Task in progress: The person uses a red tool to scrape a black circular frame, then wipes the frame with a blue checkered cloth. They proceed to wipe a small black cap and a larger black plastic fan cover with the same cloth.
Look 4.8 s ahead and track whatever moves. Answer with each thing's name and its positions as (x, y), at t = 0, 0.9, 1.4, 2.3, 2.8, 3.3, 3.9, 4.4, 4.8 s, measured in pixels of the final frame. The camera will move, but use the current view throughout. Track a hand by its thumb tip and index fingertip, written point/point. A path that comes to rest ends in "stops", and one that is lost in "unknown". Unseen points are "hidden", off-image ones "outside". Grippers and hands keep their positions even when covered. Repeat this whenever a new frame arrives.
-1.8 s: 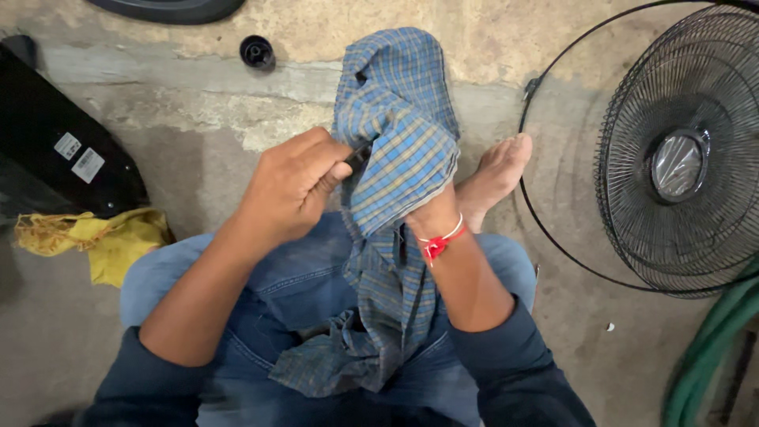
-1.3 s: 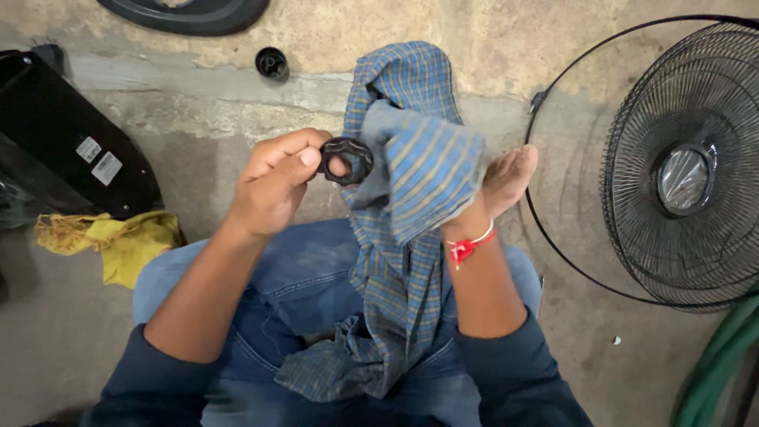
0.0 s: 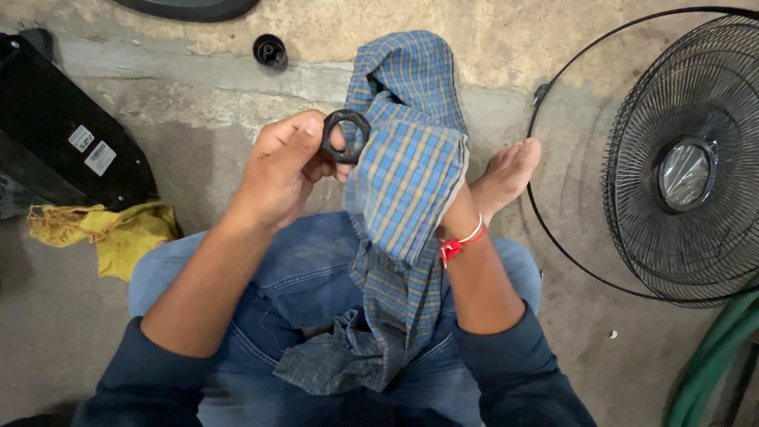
blue checkered cloth: (401, 196) (402, 195) (400, 196) (408, 192) (414, 194) (394, 195) (416, 182) (419, 177) (413, 190)
black plastic ring nut: (345, 136) (348, 159) (346, 177) (360, 153) (322, 138) (322, 148) (322, 157) (322, 157) hidden
small black cap: (269, 51) (269, 51) (269, 51) (269, 51) (269, 51) (269, 51) (269, 51) (309, 60) (333, 92)
left hand: (313, 122)/(339, 146) (329, 140)/(337, 171) (334, 155)/(335, 184) (350, 170)/(348, 153) (326, 130)/(353, 113) (347, 148)/(362, 134) (285, 82)/(254, 33) (286, 69)/(307, 32) (359, 123)/(357, 104)
right hand: (389, 164)/(388, 127) (538, 150)/(527, 137) (537, 142)/(518, 109) (550, 142)/(519, 135) (548, 142)/(492, 98) (354, 208)/(369, 142) (535, 117)/(539, 68) (505, 131)/(512, 87) (539, 144)/(493, 119)

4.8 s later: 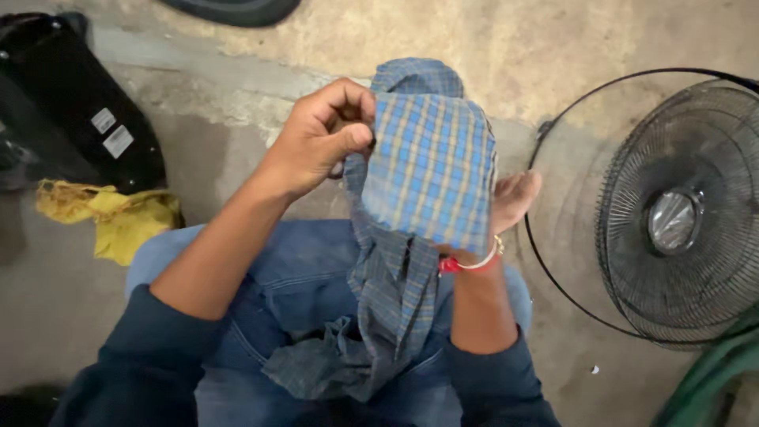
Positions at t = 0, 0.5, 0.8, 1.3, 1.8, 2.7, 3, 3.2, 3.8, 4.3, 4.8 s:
blue checkered cloth: (413, 208) (404, 205) (406, 205) (409, 209) (405, 209) (393, 213) (390, 209) (390, 209) (374, 212) (379, 206) (380, 208)
small black cap: (351, 104) (375, 145) (366, 143) (388, 148) (378, 124) (370, 142) (366, 118) (375, 125) hidden hidden hidden
left hand: (372, 136)/(372, 119) (394, 161)/(385, 151) (393, 153)/(384, 151) (374, 129)/(384, 143) (362, 114)/(373, 114) (383, 152)/(379, 147) (371, 136)/(371, 104) (381, 149)/(385, 119) (357, 135)/(362, 139) (360, 127)/(360, 142) (368, 124)/(361, 129)
right hand: (538, 177)/(497, 149) (421, 180)/(439, 143) (460, 174)/(487, 140) (524, 127)/(499, 105) (423, 151)/(424, 128) (403, 145)/(405, 126) (396, 145)/(402, 127) (395, 153)/(408, 127) (401, 165)/(403, 148) (380, 168)/(389, 144) (376, 171)/(386, 153)

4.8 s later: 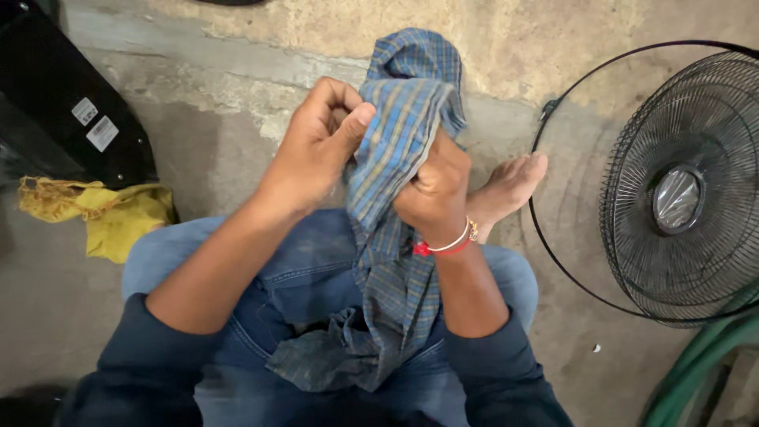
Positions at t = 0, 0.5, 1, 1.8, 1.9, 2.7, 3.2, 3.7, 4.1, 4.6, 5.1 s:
blue checkered cloth: (382, 196) (396, 198) (392, 204) (390, 204) (393, 206) (397, 200) (403, 204) (405, 198) (380, 204) (392, 207) (385, 206)
small black cap: hidden (364, 114) (379, 148) (368, 131) (387, 164) (383, 154) (381, 146) (365, 112) (362, 120) (380, 127) (380, 131)
left hand: (368, 108)/(360, 113) (384, 124)/(396, 92) (389, 169)/(396, 117) (385, 154)/(373, 118) (393, 178)/(388, 148) (369, 167)/(369, 135) (381, 168)/(380, 121) (354, 110)/(369, 69) (365, 139)/(371, 92) (395, 169)/(390, 101) (397, 153)/(381, 137)
right hand: (377, 157)/(387, 139) (414, 129)/(420, 112) (404, 136)/(412, 105) (404, 134)/(405, 116) (415, 127)/(414, 114) (419, 139)/(416, 116) (409, 144)/(407, 121) (471, 125)/(470, 94) (386, 158)/(387, 132) (402, 150)/(404, 120) (418, 148)/(418, 153)

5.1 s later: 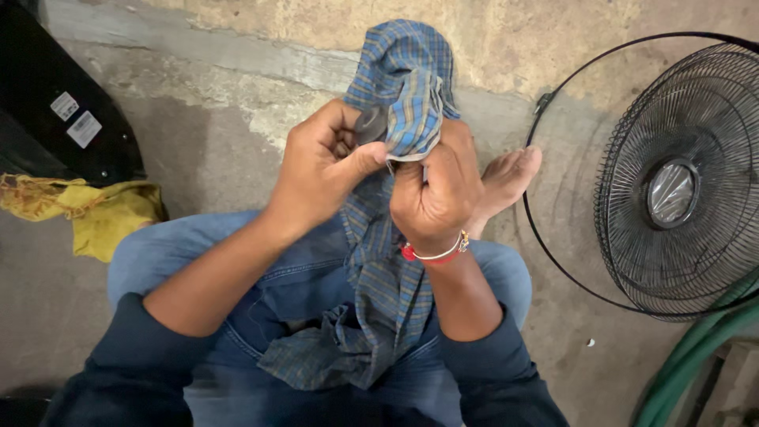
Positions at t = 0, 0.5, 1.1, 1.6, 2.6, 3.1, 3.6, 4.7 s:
blue checkered cloth: (377, 202) (393, 208) (404, 196) (393, 211) (401, 200) (393, 210) (401, 204) (402, 204)
small black cap: (371, 126) (389, 129) (387, 134) (384, 146) (379, 139) (377, 153) (391, 145) (385, 150)
left hand: (389, 147)/(373, 132) (395, 180)/(366, 134) (400, 170)/(378, 96) (384, 171)/(387, 104) (389, 174)/(379, 100) (389, 186)/(392, 118) (392, 179)/(393, 98) (395, 179)/(372, 119)
right hand: (411, 143)/(410, 148) (412, 155)/(414, 105) (515, 112)/(518, 97) (393, 146)/(413, 132) (459, 123)/(460, 115) (396, 157)/(430, 148) (450, 138)/(456, 109) (455, 120)/(460, 104)

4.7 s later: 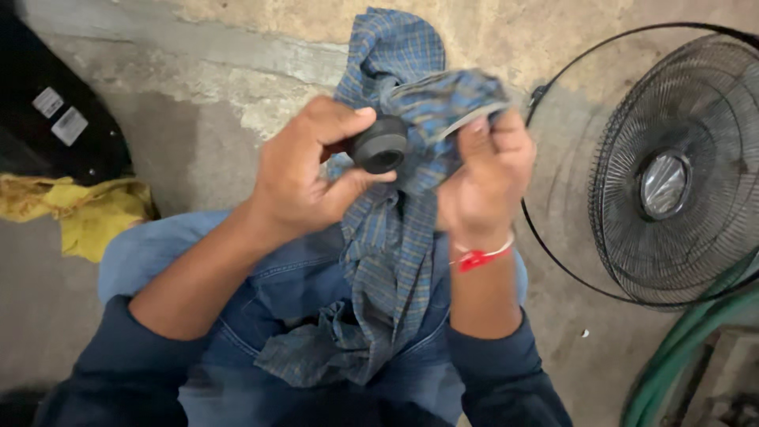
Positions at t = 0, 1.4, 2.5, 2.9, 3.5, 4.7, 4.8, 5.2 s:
blue checkered cloth: (397, 199) (387, 209) (394, 198) (384, 207) (389, 201) (379, 213) stops
small black cap: (379, 145) (369, 160) (363, 137) (366, 149) (382, 128) hidden hidden hidden
left hand: (390, 174)/(366, 113) (355, 188)/(394, 134) (352, 169)/(379, 109) (365, 182)/(390, 125) (387, 172)/(387, 103) (379, 151)/(373, 106) (378, 152)/(375, 109) (392, 168)/(390, 116)
right hand: (450, 113)/(455, 97) (390, 170)/(391, 143) (431, 159)/(436, 127) (380, 164)/(404, 142) (417, 144)/(414, 104) (387, 136)/(399, 129) (393, 136)/(403, 135) (411, 126)/(416, 137)

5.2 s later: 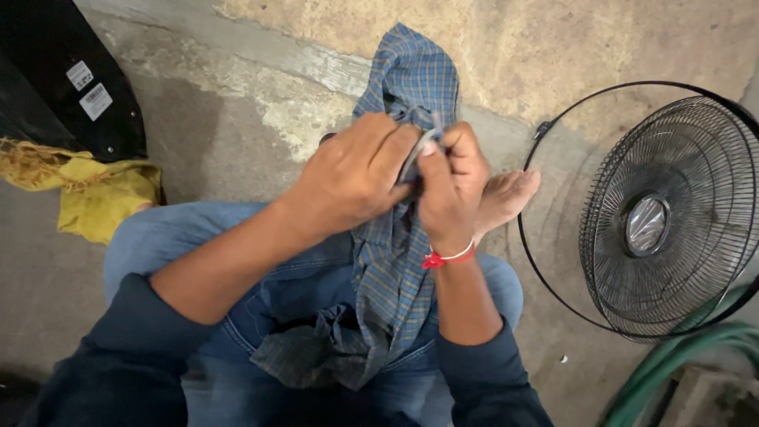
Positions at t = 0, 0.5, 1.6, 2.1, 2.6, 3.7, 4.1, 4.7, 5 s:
blue checkered cloth: (391, 223) (398, 223) (405, 199) (395, 216) (401, 207) (407, 177) (453, 198) (402, 199) (395, 212)
small black cap: hidden (404, 163) (400, 121) (404, 124) (376, 77) (307, 130) (307, 130) (307, 130) hidden
large black plastic fan cover: hidden outside outside outside outside outside outside outside (486, 56)
left hand: (406, 180)/(414, 131) (401, 169)/(422, 132) (402, 151)/(419, 90) (400, 159)/(414, 106) (384, 111)/(396, 58) outside unknown
right hand: (427, 143)/(431, 154) (427, 152)/(435, 143) (466, 121)/(469, 116) (419, 152)/(428, 140) (489, 128)/(495, 114) (534, 136)/(544, 127) (553, 133)/(558, 125) (484, 107)/(483, 99) (512, 88)/(510, 80)

